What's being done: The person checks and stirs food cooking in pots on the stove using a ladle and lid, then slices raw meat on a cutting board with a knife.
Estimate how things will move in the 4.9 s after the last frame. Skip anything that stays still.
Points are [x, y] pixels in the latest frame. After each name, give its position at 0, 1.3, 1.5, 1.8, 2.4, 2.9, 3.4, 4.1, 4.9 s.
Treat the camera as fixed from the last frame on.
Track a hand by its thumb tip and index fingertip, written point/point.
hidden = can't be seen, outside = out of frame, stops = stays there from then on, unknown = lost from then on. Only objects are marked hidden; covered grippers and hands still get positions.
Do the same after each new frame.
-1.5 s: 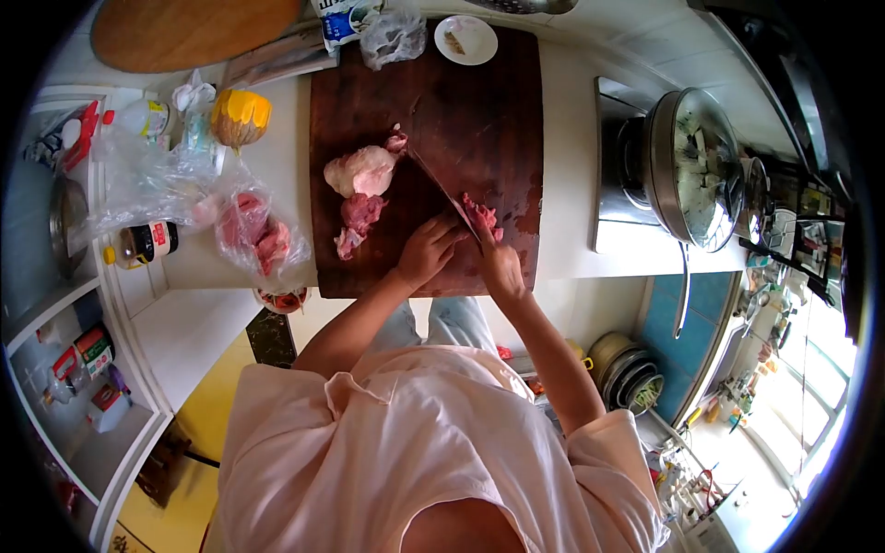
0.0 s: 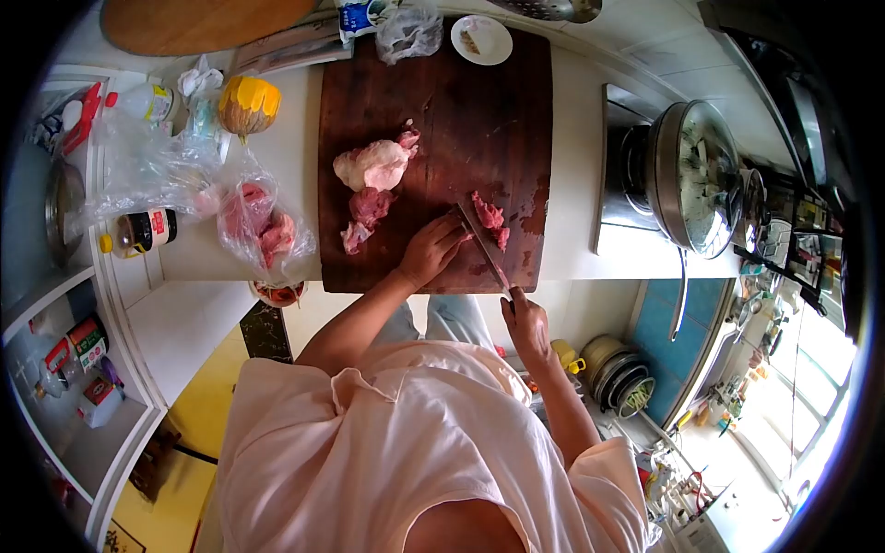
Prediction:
steel cleaver: [484, 246] [441, 192] [460, 172] [506, 173] [460, 214] [475, 256] [467, 232] [438, 195] [466, 249]
right hand: [505, 300]/[511, 292] [464, 240]/[471, 233] [475, 231]/[482, 227] [505, 234]/[508, 238] [480, 261]/[486, 253] [494, 314]/[500, 307] [485, 280]/[492, 271] [462, 252]/[468, 240] [486, 302]/[492, 294]

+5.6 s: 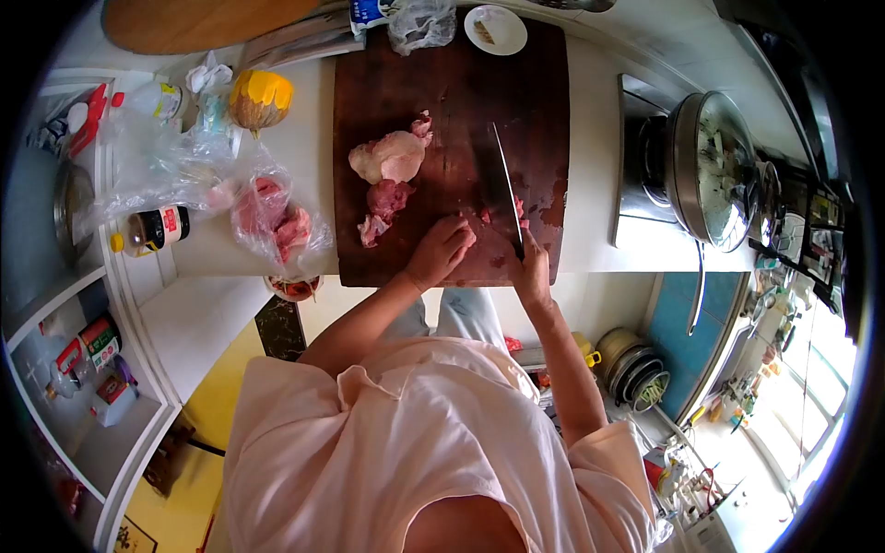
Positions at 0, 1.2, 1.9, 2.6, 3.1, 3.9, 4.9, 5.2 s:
steel cleaver: [502, 187] [471, 195] [486, 238] [494, 222] [459, 178] [475, 220] [477, 223] [474, 176]
right hand: [508, 245]/[514, 232] [487, 247]/[493, 244] [500, 288]/[507, 282] [505, 276]/[509, 271] [475, 230]/[483, 222] [487, 272]/[494, 267] [490, 275]/[495, 270] [479, 229]/[484, 230]

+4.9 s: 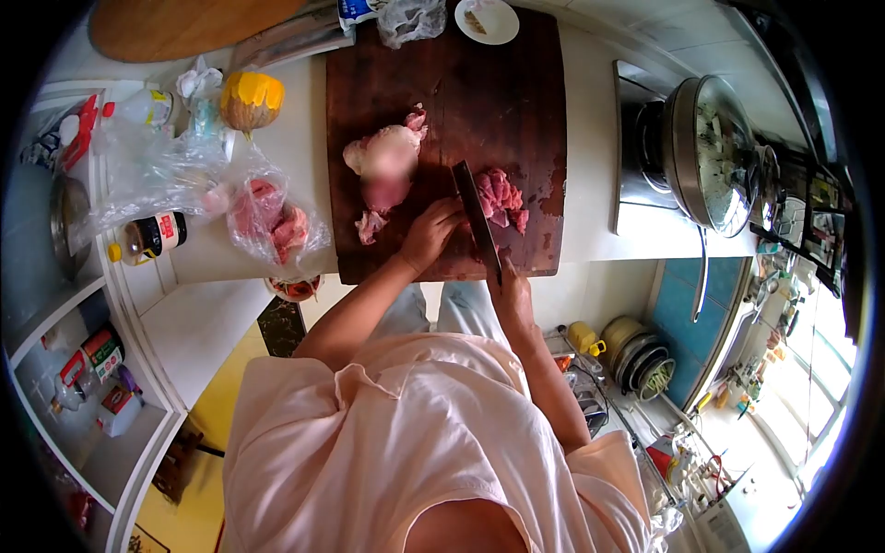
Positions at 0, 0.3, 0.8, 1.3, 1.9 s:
steel cleaver: [476, 216] [471, 167] [472, 212] [498, 195] [487, 182]
red meat chunk with fatty end: [382, 202] [382, 202] [382, 202] [382, 202] [414, 208]
left hand: [457, 223]/[466, 212] [459, 222]/[466, 212] [455, 226]/[462, 214] [427, 225]/[430, 212] [412, 215]/[402, 200]
right hand: [491, 268]/[496, 263] [477, 221]/[483, 222] [483, 265]/[489, 260] [513, 248]/[512, 245] [521, 227]/[523, 220]

